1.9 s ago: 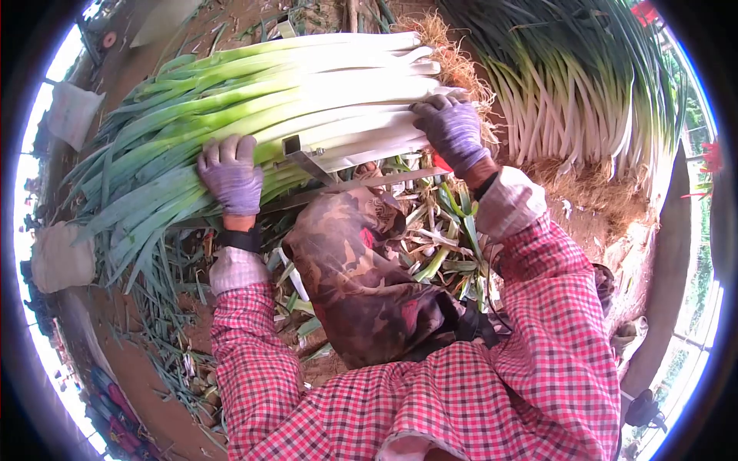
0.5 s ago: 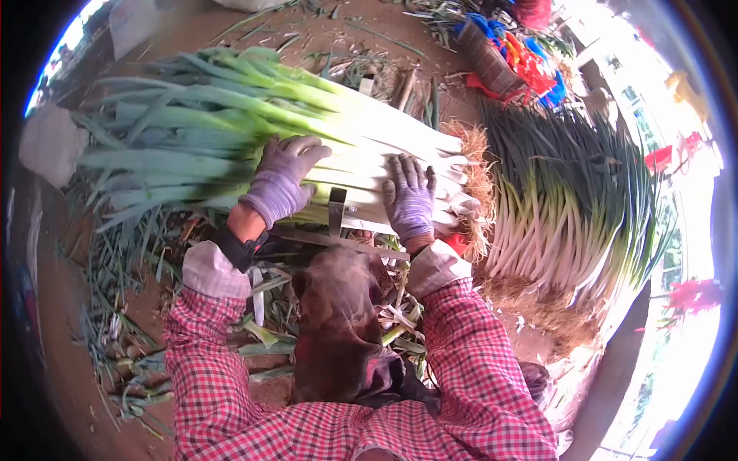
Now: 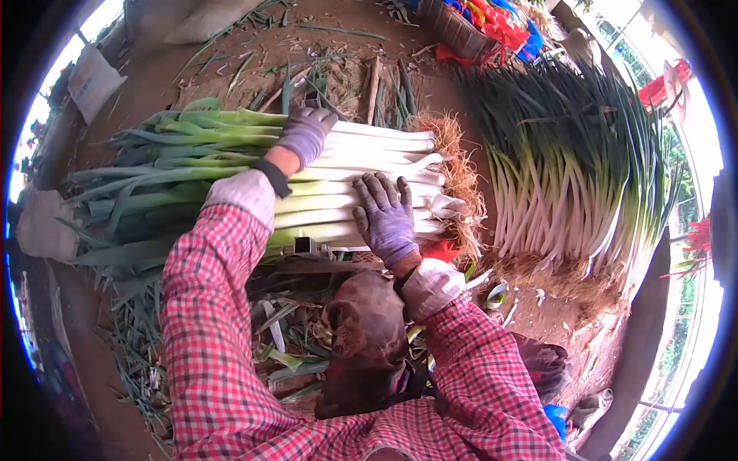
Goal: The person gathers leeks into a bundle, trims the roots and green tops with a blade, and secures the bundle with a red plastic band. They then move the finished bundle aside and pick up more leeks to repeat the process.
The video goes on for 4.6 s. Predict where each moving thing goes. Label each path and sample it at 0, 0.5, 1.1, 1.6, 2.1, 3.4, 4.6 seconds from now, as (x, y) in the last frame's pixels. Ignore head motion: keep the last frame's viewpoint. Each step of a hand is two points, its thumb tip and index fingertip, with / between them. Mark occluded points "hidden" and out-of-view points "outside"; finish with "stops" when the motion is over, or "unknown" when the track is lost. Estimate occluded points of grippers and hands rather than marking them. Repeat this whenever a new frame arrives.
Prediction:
bundle of leeks: (294, 184) (296, 192) (299, 192) (281, 196) (282, 194) (270, 190) (292, 191)
left hand: (319, 129)/(333, 118) (326, 140)/(333, 132) (314, 138)/(328, 117) (254, 137)/(260, 117) (257, 130)/(269, 108) (249, 142)/(255, 131) (258, 137)/(261, 131)
right hand: (358, 208)/(360, 179) (376, 189)/(377, 163) (380, 142)/(385, 129) (373, 145)/(379, 131) (368, 149)/(384, 133) (375, 144)/(384, 118) (377, 143)/(378, 138)

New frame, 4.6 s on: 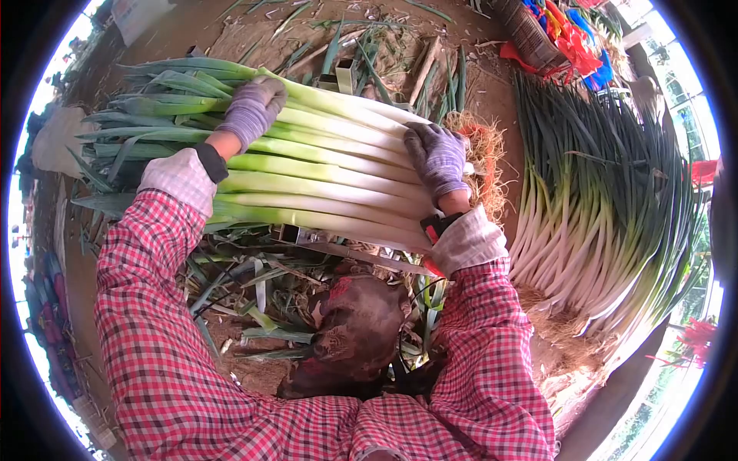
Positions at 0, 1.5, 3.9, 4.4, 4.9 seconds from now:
single leek: hidden (637, 281) (323, 101) (315, 97) hidden
left hand: (278, 97)/(283, 91) (265, 92)/(279, 74) (287, 100)/(280, 100) (291, 89)/(275, 80) (261, 97)/(272, 88)
right hand: (407, 135)/(411, 129) (606, 295)/(623, 304) (423, 134)/(421, 131) (425, 136)/(420, 125) (418, 130)/(420, 116)

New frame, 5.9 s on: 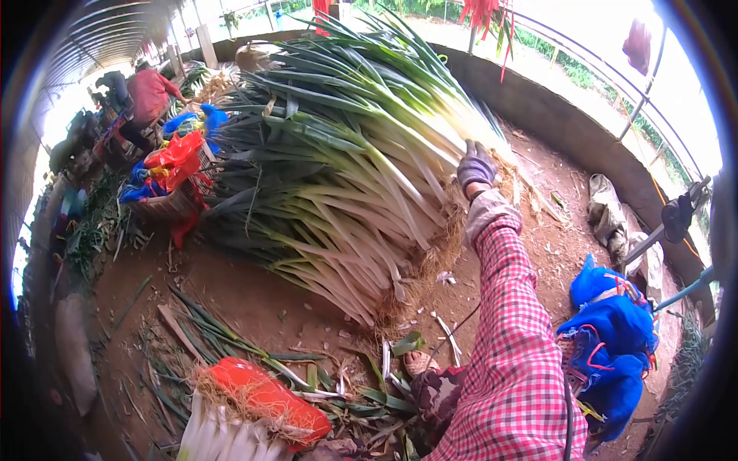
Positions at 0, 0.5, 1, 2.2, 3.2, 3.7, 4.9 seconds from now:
bundle of leeks: (221, 445) (221, 445) (221, 445) (221, 445) (221, 445) outside outside
single leek: (436, 122) (409, 137) (122, 355) (174, 455) (184, 450) outside outside
left hand: outside/(166, 459) outside outside outside outside outside outside
right hand: (465, 157)/(469, 140) (444, 191)/(441, 167) (153, 436)/(180, 444) (194, 428)/(190, 424) (204, 449)/(194, 431) (192, 451)/(182, 431) (191, 453)/(179, 432)

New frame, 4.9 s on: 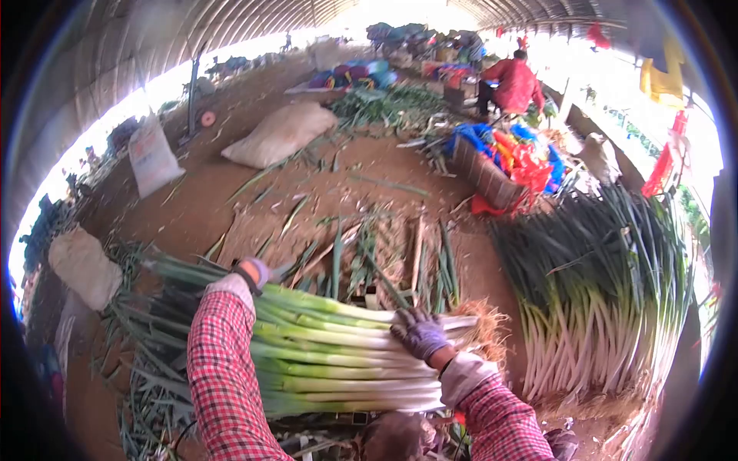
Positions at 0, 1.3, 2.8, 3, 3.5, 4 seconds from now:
bundle of leeks: (311, 352) (308, 353) (353, 361) (362, 375) (369, 362) (370, 365)
left hand: (262, 279)/(262, 277) (230, 271)/(226, 264) (391, 315)/(396, 301) stops
right hand: (394, 329)/(401, 307) (394, 328)/(403, 306) (455, 373)/(469, 346) (442, 383)/(458, 357) (544, 275)/(546, 270) (452, 301)/(457, 284)

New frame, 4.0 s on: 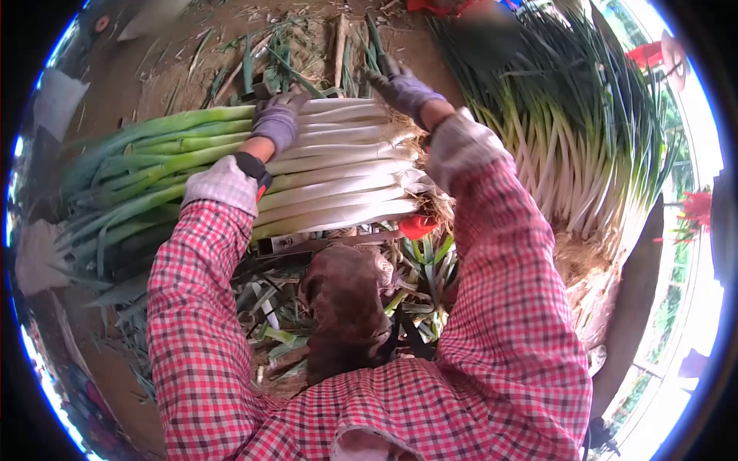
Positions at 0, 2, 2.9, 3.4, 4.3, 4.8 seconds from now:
bundle of leeks: (265, 175) (285, 131) stops
red plastic bag: (417, 224) (420, 135) (408, 117) (402, 143) (401, 141) (388, 135)
left hand: (290, 113)/(306, 96) (424, 70)/(426, 77) (380, 84)/(390, 87) (369, 100)/(377, 100) (368, 98)/(374, 94) (353, 98)/(363, 92)
right hand: (367, 78)/(375, 60) (455, 136)/(439, 143) (447, 134)/(435, 136) (443, 202)/(435, 184) (394, 187)/(392, 157) (376, 80)/(374, 65)

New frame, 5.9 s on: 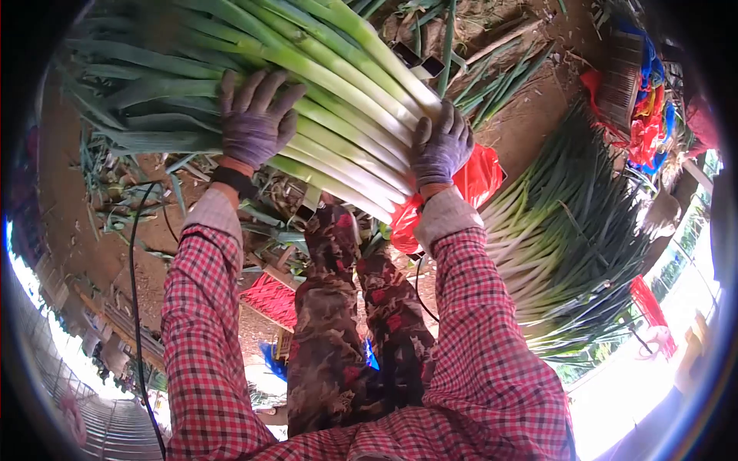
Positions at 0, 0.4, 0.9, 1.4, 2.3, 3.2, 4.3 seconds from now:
bundle of leeks: (309, 104) (312, 113) (325, 117) (314, 102) (274, 67) (257, 62) (270, 77)
red plastic bag: (455, 190) (431, 216) (432, 219) (428, 214) (471, 173) (472, 163) (473, 171)
left hand: (291, 107)/(303, 85) (287, 113)/(300, 90) (295, 112)/(314, 89) (326, 105)/(335, 87) (324, 98)/(341, 89) (244, 2)/outside outside
right hand: (422, 120)/(451, 101) (412, 157)/(444, 117) (423, 175)/(430, 140) (416, 177)/(430, 140) (407, 102)/(432, 87) (408, 102)/(433, 90) (409, 104)/(436, 92)

